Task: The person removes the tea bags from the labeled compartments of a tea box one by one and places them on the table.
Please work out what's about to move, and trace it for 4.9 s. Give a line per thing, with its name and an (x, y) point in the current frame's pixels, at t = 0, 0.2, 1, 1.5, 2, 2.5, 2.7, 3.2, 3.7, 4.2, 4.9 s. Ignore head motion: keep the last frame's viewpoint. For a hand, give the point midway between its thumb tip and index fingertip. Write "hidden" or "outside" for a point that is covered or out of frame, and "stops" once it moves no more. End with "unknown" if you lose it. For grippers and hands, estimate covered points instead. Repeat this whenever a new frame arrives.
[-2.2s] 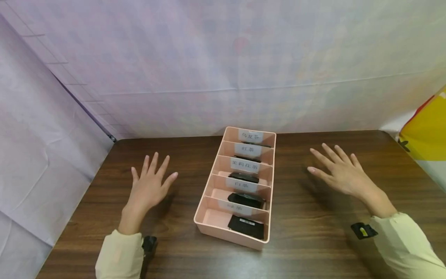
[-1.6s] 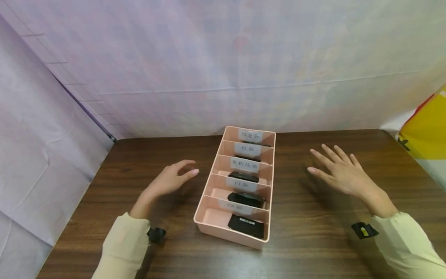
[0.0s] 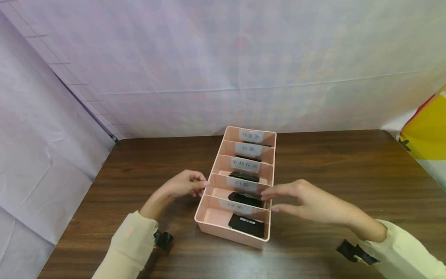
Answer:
green and yellow patterned tea bag: (247, 226) (247, 226) (246, 225) (245, 226) (245, 231) (243, 224) (245, 215) (259, 182) (292, 156) (309, 165) (305, 169)
right hand: (272, 201) (262, 223) (259, 236) (260, 237) (261, 234) (263, 219) (266, 210) (283, 172) (311, 145) (323, 149) (320, 151)

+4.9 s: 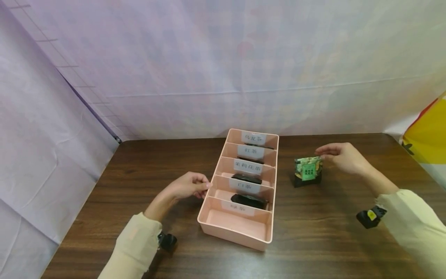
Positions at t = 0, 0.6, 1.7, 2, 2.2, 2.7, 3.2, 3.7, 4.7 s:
green and yellow patterned tea bag: (307, 171) (301, 174) (296, 165) (292, 159) (291, 155) (289, 150) stops
right hand: (323, 154) (318, 163) (307, 169) (303, 162) (301, 158) (299, 151) (299, 150) (299, 148) (295, 150)

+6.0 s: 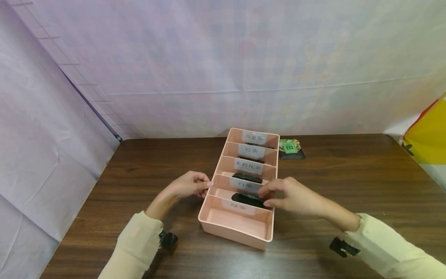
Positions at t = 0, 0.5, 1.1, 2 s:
green and white patterned tea bag: (249, 201) (250, 200) (250, 200) (257, 188)
right hand: (266, 198) (268, 199) (269, 197) (277, 175)

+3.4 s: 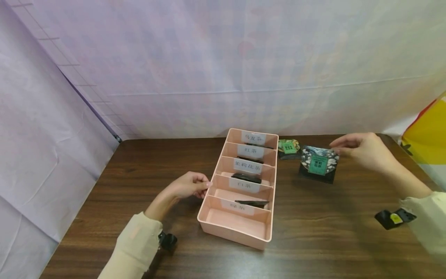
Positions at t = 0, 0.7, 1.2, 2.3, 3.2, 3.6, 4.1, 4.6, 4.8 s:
green and white patterned tea bag: (319, 164) (326, 167) (321, 174) (320, 173) (321, 167) (320, 161) (319, 156) (317, 152) (316, 150)
right hand: (336, 147) (341, 152) (345, 150) (324, 174) (324, 169) (325, 164) (325, 158) (324, 153) (324, 151)

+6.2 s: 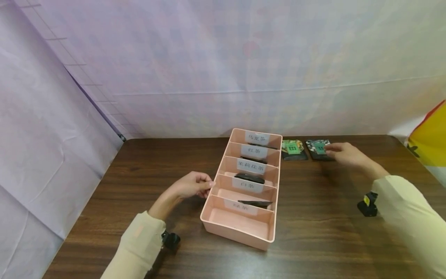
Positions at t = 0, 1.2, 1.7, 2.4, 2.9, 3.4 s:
green and grey patterned tea bag: (254, 204) (254, 204) (255, 204) (258, 201) (262, 186) (283, 170)
right hand: (328, 148) (283, 191) (276, 205) (278, 196) (288, 178) (311, 157)

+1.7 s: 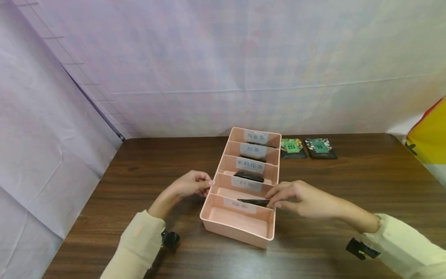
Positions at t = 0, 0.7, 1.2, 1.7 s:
green and grey patterned tea bag: (254, 202) (257, 200) (261, 185) (282, 168)
right hand: (275, 204) (277, 195) (287, 176) (310, 156)

